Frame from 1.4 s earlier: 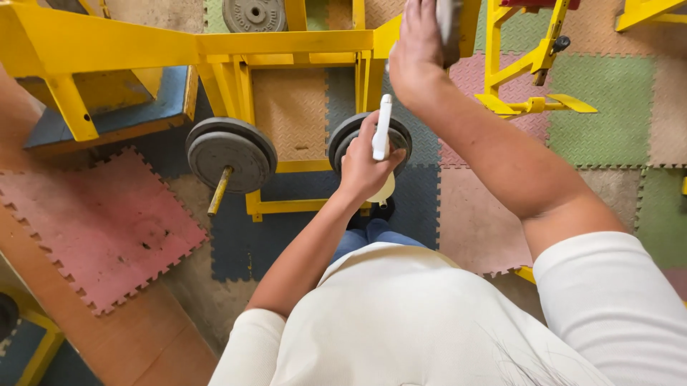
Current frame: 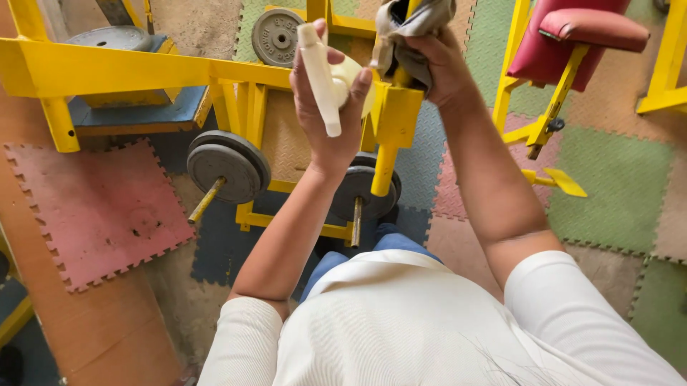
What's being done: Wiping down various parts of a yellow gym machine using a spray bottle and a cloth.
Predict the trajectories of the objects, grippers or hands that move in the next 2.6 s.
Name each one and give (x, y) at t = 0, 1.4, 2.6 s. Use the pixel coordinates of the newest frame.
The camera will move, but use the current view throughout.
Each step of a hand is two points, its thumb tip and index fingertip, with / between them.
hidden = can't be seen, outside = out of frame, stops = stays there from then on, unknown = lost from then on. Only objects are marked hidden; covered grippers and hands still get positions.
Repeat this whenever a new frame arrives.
white spray bottle: (335, 84) (421, 22) (401, 35)
left hand: (372, 74)/(319, 38) (455, 32)/outside (433, 44)/outside

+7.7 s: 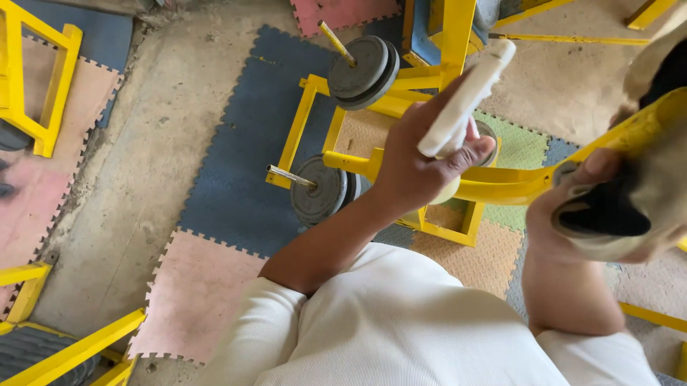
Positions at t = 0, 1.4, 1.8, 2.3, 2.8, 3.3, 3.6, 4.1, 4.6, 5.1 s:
white spray bottle: (456, 129) (474, 166) (440, 188) (416, 214) (392, 196) (381, 208) (379, 206) (394, 204) (386, 202) (371, 210)
grey and black cloth: (633, 193) (513, 193) (495, 170) (457, 181) (429, 178) (376, 171) (401, 166) hidden hidden hidden
left hand: (491, 148)/(473, 78) (506, 182)/(490, 122) (482, 191)/(441, 151) (451, 205)/(410, 181) (409, 182)/(371, 170) (398, 189)/(366, 189) (395, 194)/(362, 189) (409, 190)/(381, 170) (397, 191)/(375, 169) (392, 197)/(363, 175)
right hand: (596, 151)/outside (516, 201)/(495, 185) (521, 156)/(476, 148) (439, 156)/(431, 169) (419, 179)/(409, 169) (398, 170)/(367, 158) (434, 192)/(400, 183) (400, 149)/(382, 149) (372, 134)/(375, 161) (383, 141)/(371, 159)

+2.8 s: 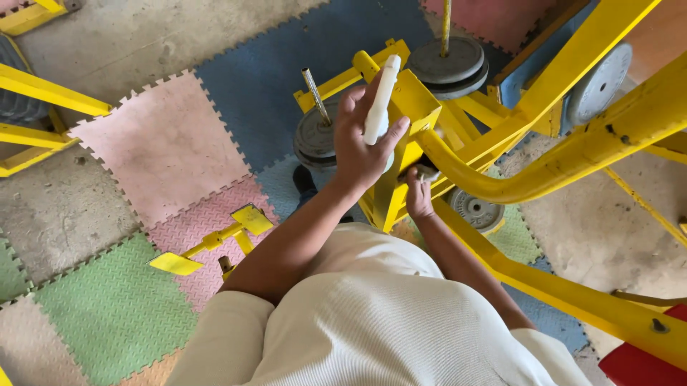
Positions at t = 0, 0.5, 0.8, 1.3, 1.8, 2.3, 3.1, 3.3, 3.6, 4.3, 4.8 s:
white spray bottle: (379, 118) (362, 131) (362, 121) (375, 121) (369, 113) (352, 116) (366, 163) (363, 185) (358, 204) (372, 220) (363, 192)
grey and black cloth: (423, 173) (385, 86) (409, 96) hidden hidden hidden (407, 156) (405, 171) (383, 130) (380, 120) (432, 164)
left hand: (404, 120)/(381, 74) (389, 126)/(363, 100) (384, 120)/(359, 94) (398, 120)/(389, 78) (388, 115)/(384, 71) (379, 122)/(370, 78) (388, 161)/(362, 130) (384, 182)/(359, 157) (382, 197)/(350, 179) (394, 213)/(359, 194) (386, 188)/(365, 175)
right hand: (414, 165)/(413, 153) (404, 99)/(386, 70) (417, 144)/(395, 113) (419, 121)/(405, 114) (409, 85)/(391, 114) (412, 96)/(389, 106) (385, 187)/(386, 163) (389, 190)/(381, 175) (370, 166)/(365, 138) (369, 151)/(365, 130) (428, 181)/(426, 169)

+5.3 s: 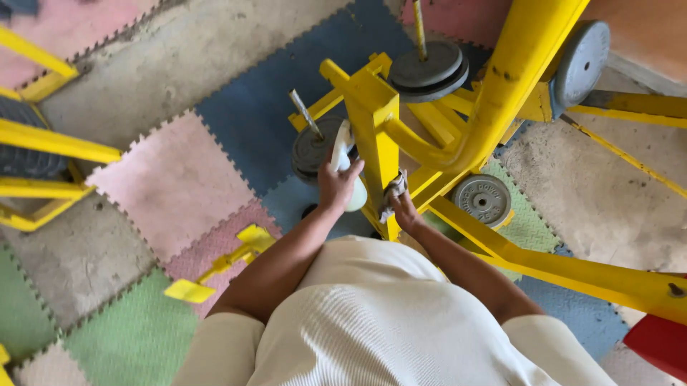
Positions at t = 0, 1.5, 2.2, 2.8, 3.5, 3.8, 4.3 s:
white spray bottle: (346, 163) (347, 158) (341, 168) (334, 159) (363, 200) (364, 195) (357, 192)
grey and black cloth: (394, 195) (387, 185) (392, 154) (506, 114) (399, 154) (397, 159) (390, 105)
left hand: (362, 160)/(346, 140) (359, 161)/(366, 141) (356, 164)/(356, 145) (346, 164)/(340, 142) (384, 197)/(373, 165) (382, 192)/(368, 166) (375, 187)/(350, 166)
right hand: (387, 191)/(402, 166) (392, 188)/(392, 180) (406, 175)/(397, 153) (475, 149)/(512, 105) (484, 122)/(437, 114) (447, 113)/(410, 103) (403, 133)/(398, 117)

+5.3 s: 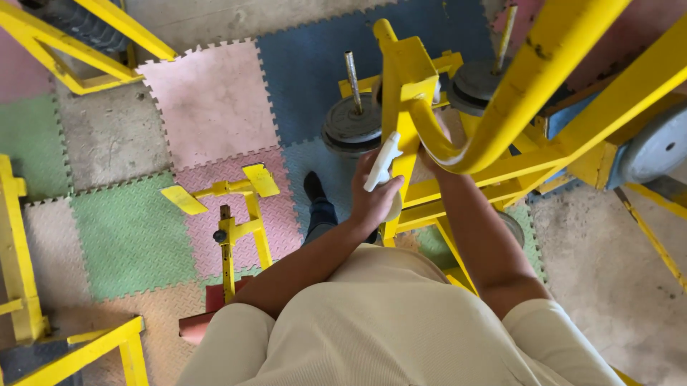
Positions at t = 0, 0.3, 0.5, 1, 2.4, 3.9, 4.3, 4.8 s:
white spray bottle: (383, 172) (381, 174) (384, 176) (371, 171) (382, 156) (362, 128) (362, 125) (369, 130)
grey and black cloth: (440, 116) (423, 152) (378, 84) hidden (430, 164) (429, 159) (409, 180) hidden
left hand: (403, 178)/(388, 150) (398, 180)/(384, 152) (401, 181)/(389, 151) (387, 179)/(375, 150) (391, 163)/(375, 131) (366, 139)/(387, 121) (369, 138)/(385, 122) (381, 138)/(396, 123)
right hand: (418, 119)/(415, 107) (420, 125)/(403, 120) (434, 79)/(410, 76) (415, 123)/(410, 110) (438, 171)/(429, 159) (416, 164)/(411, 155) (411, 177)/(408, 172) (438, 146)/(432, 143)

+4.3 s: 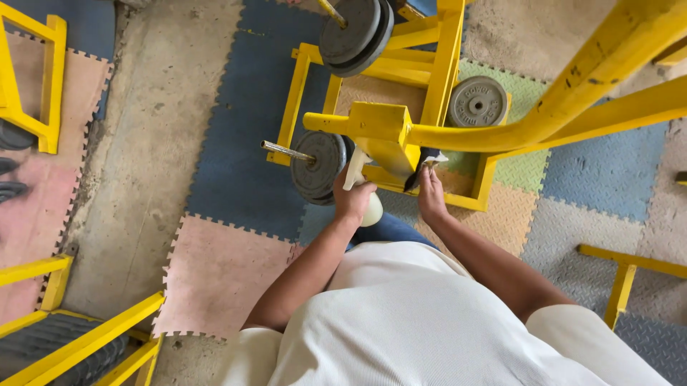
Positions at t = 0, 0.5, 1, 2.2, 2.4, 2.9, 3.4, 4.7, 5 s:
white spray bottle: (360, 182) (363, 177) (366, 175) (369, 125) (368, 128) (364, 132) (381, 132) (343, 179) (344, 149)
grey and black cloth: (424, 166) hidden hidden (413, 125) (418, 168) (407, 183) (389, 177) (381, 129) (378, 140)
left hand: (375, 183)/(368, 161) (377, 171)/(370, 151) (380, 165)/(374, 144) (379, 136)/(392, 121) (378, 137)/(393, 122) (368, 140)/(385, 133) (372, 144)/(385, 140) (356, 136)/(370, 136) (345, 144)/(347, 135)
right hand: (424, 164)/(415, 162) (407, 125)/(398, 127) (415, 144)/(407, 144) (416, 144)/(412, 133) (412, 183)/(420, 170) (356, 182)/(391, 176) (408, 183)/(401, 156) (408, 135)/(396, 135) (383, 163)/(371, 155)

